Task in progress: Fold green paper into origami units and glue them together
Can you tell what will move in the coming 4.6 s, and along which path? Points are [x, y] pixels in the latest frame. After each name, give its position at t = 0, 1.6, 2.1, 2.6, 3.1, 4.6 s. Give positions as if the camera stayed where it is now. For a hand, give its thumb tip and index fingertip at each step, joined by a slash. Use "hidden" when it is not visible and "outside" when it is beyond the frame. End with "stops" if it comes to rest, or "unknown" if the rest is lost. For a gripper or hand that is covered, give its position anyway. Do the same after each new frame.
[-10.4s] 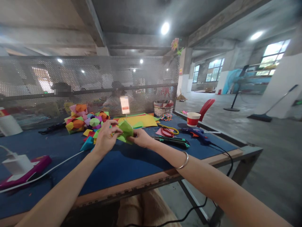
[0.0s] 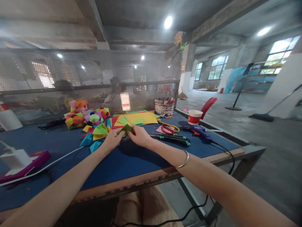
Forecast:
green folded origami unit: [126, 129] [128, 126] [115, 118] [99, 130] [99, 130] hidden
left hand: [127, 131]/[126, 131] [126, 131]/[124, 132] [111, 124]/[107, 124] [96, 124]/[92, 124] unknown
right hand: [123, 134]/[124, 131] [128, 130]/[130, 126] [126, 129]/[128, 129] [127, 130]/[129, 128] [133, 125]/[135, 122] [130, 122]/[133, 121]

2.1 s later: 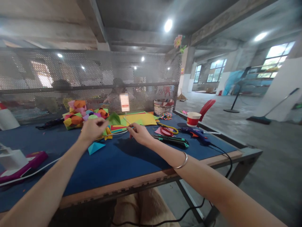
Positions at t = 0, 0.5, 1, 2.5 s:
green folded origami unit: [114, 119] [98, 131] [98, 131] hidden
left hand: [110, 125]/[106, 125] [95, 125]/[91, 124] unknown
right hand: [125, 131]/[127, 130] [126, 131]/[128, 129] [133, 126]/[134, 123] [130, 124]/[132, 122]

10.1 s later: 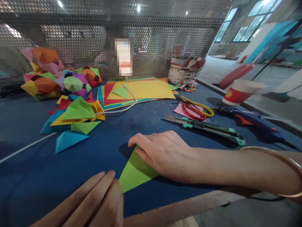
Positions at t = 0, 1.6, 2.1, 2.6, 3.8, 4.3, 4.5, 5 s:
green paper sheet: [137, 172] [137, 169] [136, 169] [134, 172] [122, 156] [127, 155] [128, 154] [129, 161]
right hand: [139, 149]/[130, 146] [140, 143]/[137, 142] [137, 145]/[136, 143] [142, 141]/[141, 148] [145, 164]/[144, 170] [143, 170]/[146, 175] [150, 168]/[149, 175] [144, 154]/[140, 149]

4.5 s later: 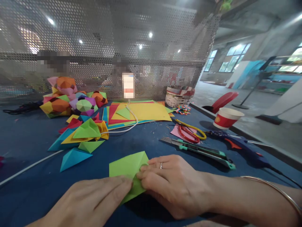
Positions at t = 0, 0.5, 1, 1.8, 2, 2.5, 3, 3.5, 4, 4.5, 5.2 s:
green paper sheet: [129, 175] [130, 182] [132, 183] [133, 182] [133, 182] [132, 183] [133, 183] [133, 186] [133, 185] [134, 188] [144, 183]
left hand: [119, 226]/[129, 189] [122, 176]/[117, 189] [123, 178]/[126, 153] [128, 173]/[124, 185] [127, 174]/[123, 186] [129, 171]/[125, 186] [128, 170]/[124, 187] [126, 170]/[119, 192] [126, 170]/[121, 190] [126, 173]/[118, 193] [114, 203]/[145, 193]
right hand: [149, 190]/[149, 198] [144, 175]/[140, 169] [136, 188]/[142, 173] [137, 173]/[144, 178] [136, 173]/[146, 178] [136, 171]/[146, 178] [136, 168]/[145, 178] [136, 169]/[145, 179] [136, 170]/[144, 178] [140, 175]/[147, 176] [141, 175]/[147, 176]

